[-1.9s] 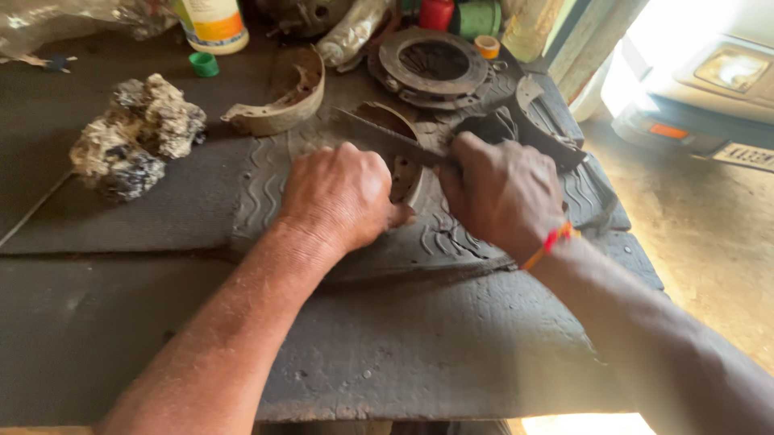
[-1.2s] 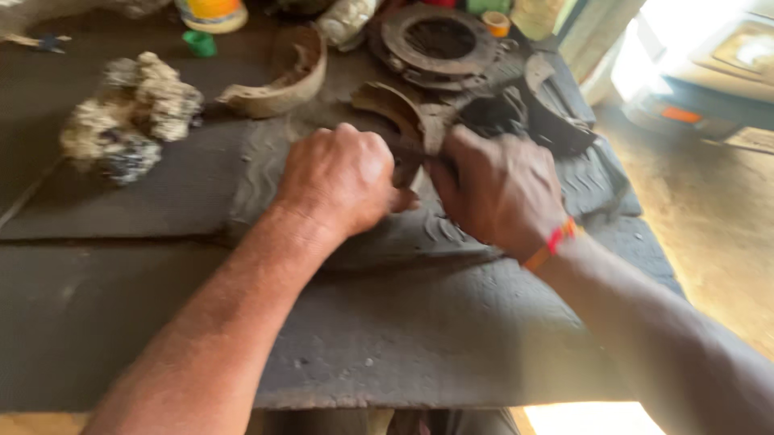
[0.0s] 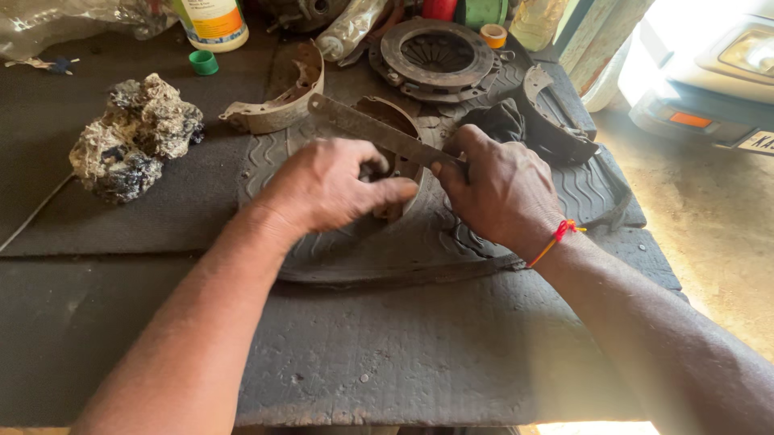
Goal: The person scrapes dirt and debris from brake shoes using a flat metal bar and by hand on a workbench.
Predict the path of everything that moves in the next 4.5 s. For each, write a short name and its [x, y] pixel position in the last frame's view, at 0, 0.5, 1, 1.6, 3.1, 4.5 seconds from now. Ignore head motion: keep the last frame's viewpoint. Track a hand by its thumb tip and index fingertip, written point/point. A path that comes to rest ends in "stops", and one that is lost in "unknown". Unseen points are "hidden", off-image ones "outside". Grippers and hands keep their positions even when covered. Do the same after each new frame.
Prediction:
curved rusty brake shoe: [406, 163] [404, 146] [410, 146] [409, 147] [406, 176] [397, 180]
long flat metal bar: [393, 139] [471, 90] [413, 93] [423, 98] [457, 70] [459, 74]
left hand: [424, 192]/[383, 182] [410, 222]/[407, 157] [397, 223]/[406, 162] [395, 223]/[406, 165] [406, 212]/[413, 156] [407, 214]/[414, 162]
right hand: [438, 166]/[461, 155] [467, 123]/[468, 110] [449, 148]/[450, 144] [460, 149]/[461, 136] [428, 131]/[438, 109] [427, 133]/[443, 110]

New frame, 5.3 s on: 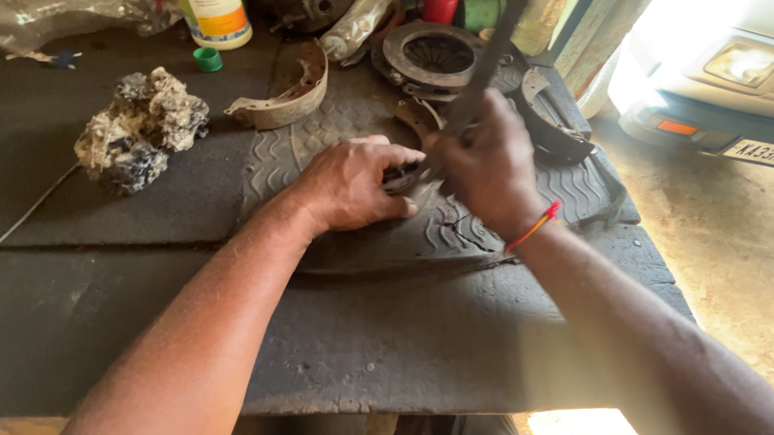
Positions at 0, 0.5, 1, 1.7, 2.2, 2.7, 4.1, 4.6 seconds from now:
curved rusty brake shoe: [417, 167] [418, 170] [418, 166] [401, 177] [413, 171] [417, 170] [404, 170] [407, 173]
long flat metal bar: [481, 75] [487, 64] [523, 53] [484, 61] [503, 59] [548, 54] [471, 59] [486, 64]
left hand: [414, 210]/[419, 157] [414, 211]/[418, 155] [405, 213]/[390, 157] [408, 208]/[400, 184] [412, 208]/[401, 170] [412, 209]/[399, 153] [411, 193]/[409, 158] [409, 198]/[407, 159]
right hand: [431, 133]/[453, 110] [436, 129]/[452, 107] [465, 120]/[480, 107] [434, 124]/[448, 103] [441, 119]/[456, 105] [487, 110]/[504, 95] [438, 122]/[454, 101] [442, 117]/[462, 93]

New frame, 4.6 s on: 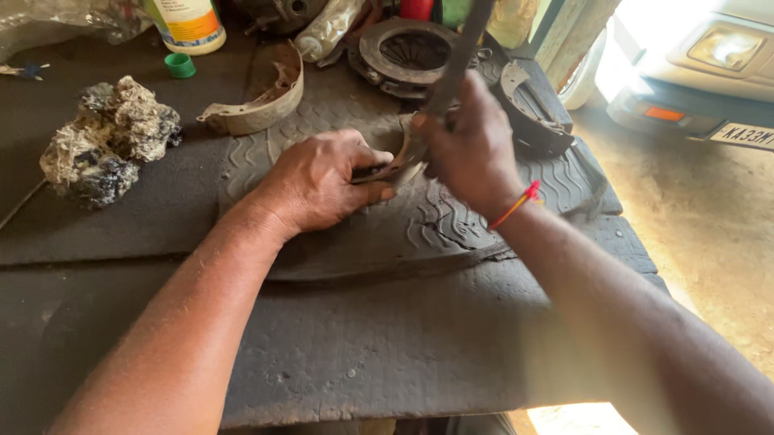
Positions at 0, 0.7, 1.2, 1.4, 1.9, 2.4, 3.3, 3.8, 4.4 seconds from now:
left hand: [390, 198]/[386, 158] [391, 194]/[390, 156] [392, 195]/[388, 162] [393, 195]/[388, 162] [393, 196]/[390, 160] [397, 191]/[386, 168] [381, 184]/[382, 185] [390, 177]/[397, 163] [388, 176]/[396, 161]
right hand: [419, 114]/[438, 89] [415, 118]/[433, 96] [414, 118]/[433, 94] [414, 116]/[432, 90] [415, 119]/[434, 95] [413, 114]/[431, 86] [433, 103]/[454, 82] [430, 105]/[451, 88] [437, 98]/[454, 82]

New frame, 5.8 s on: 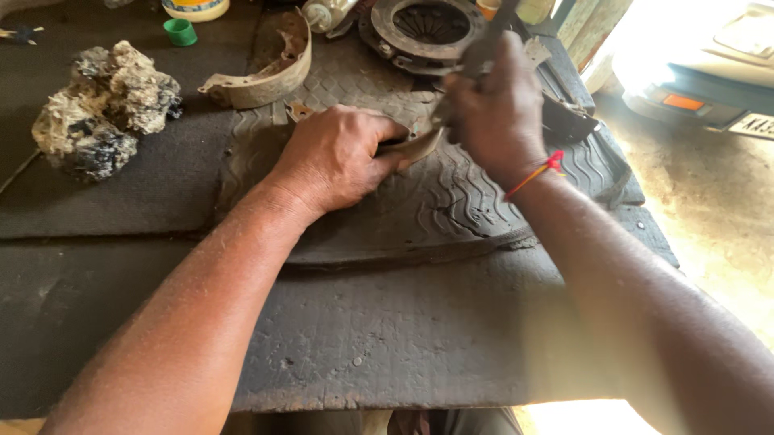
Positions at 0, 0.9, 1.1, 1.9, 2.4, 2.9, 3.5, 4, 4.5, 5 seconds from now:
curved rusty brake shoe: [402, 150] [397, 154] [388, 162] [407, 143] [410, 125] [412, 123] [408, 123] stops
long flat metal bar: [490, 39] [514, 12] [540, 14] [603, 12] [651, 107] [637, 59] [592, 47] [595, 44] [560, 62] [551, 66]
left hand: [409, 160]/[404, 145] [406, 165]/[407, 140] [391, 179]/[402, 155] [427, 108]/[397, 122] [424, 82]/[392, 102] [421, 72]/[392, 93] [423, 74]/[392, 94] [418, 74]/[388, 93] stops
right hand: [450, 81]/[469, 60] [460, 92]/[478, 75] [474, 80]/[496, 62] [506, 76]/[512, 70] [473, 133]/[482, 111] [460, 120]/[473, 106] [456, 128]/[466, 109] [458, 125]/[462, 109] [455, 130]/[461, 120] [447, 135]/[455, 122]

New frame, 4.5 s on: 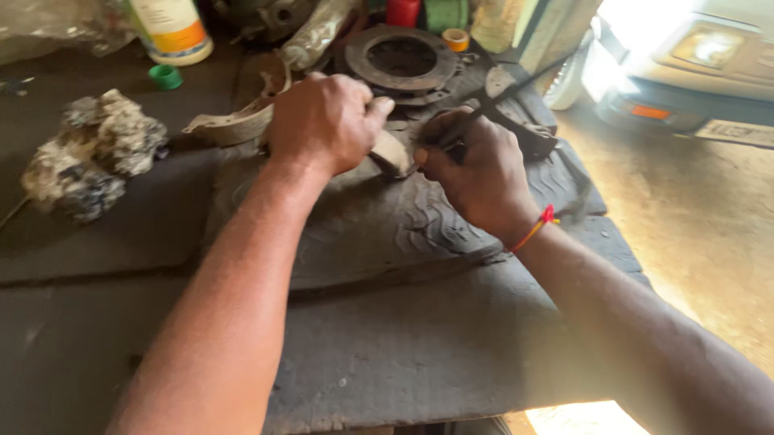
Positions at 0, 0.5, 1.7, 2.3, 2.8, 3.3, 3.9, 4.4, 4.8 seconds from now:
curved rusty brake shoe: [383, 147] [383, 145] [383, 152] [366, 157] stops
long flat metal bar: [520, 87] [512, 91] [474, 222] [539, 215] [512, 258] [518, 268] [516, 261] [513, 256] [413, 168]
left hand: [394, 100]/[369, 112] [393, 98]/[366, 115] [405, 121]/[358, 129] [390, 140]/[333, 145] [379, 127]/[331, 139] [381, 131]/[339, 135] [380, 132]/[339, 140] [382, 132]/[342, 136] [381, 134]/[339, 142]
right hand: [429, 153]/[435, 143] [422, 157]/[429, 145] [470, 146]/[444, 118] [512, 125]/[504, 51] [426, 197]/[416, 174] [420, 188]/[408, 177] [411, 179]/[400, 166] [417, 179]/[401, 158] [413, 182]/[394, 156]

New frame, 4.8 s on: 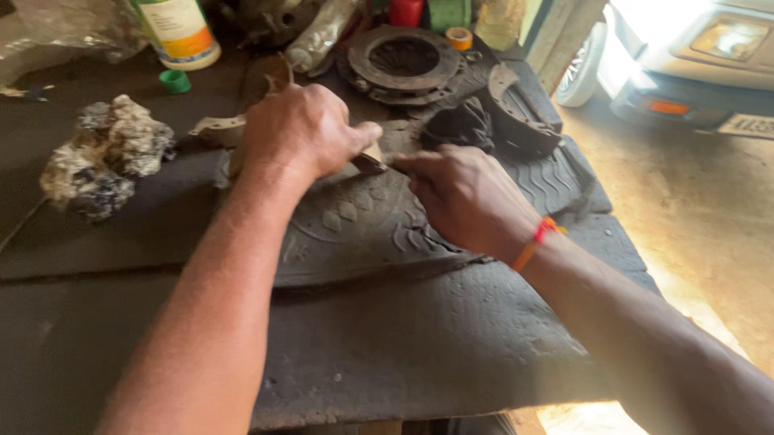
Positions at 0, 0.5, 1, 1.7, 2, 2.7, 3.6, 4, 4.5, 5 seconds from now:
long flat metal bar: [405, 167] [504, 259] [500, 254] [505, 260] [503, 259] [499, 267] [489, 279] [504, 245] [504, 258] [508, 258]
right hand: [405, 180]/[386, 156] [413, 181]/[399, 164] [414, 184]/[404, 169] [403, 176]/[386, 163] [407, 184]/[395, 169] [407, 184]/[393, 163] [397, 202]/[381, 181] [430, 182]/[410, 173] [412, 176]/[400, 172] [408, 178]/[398, 170]

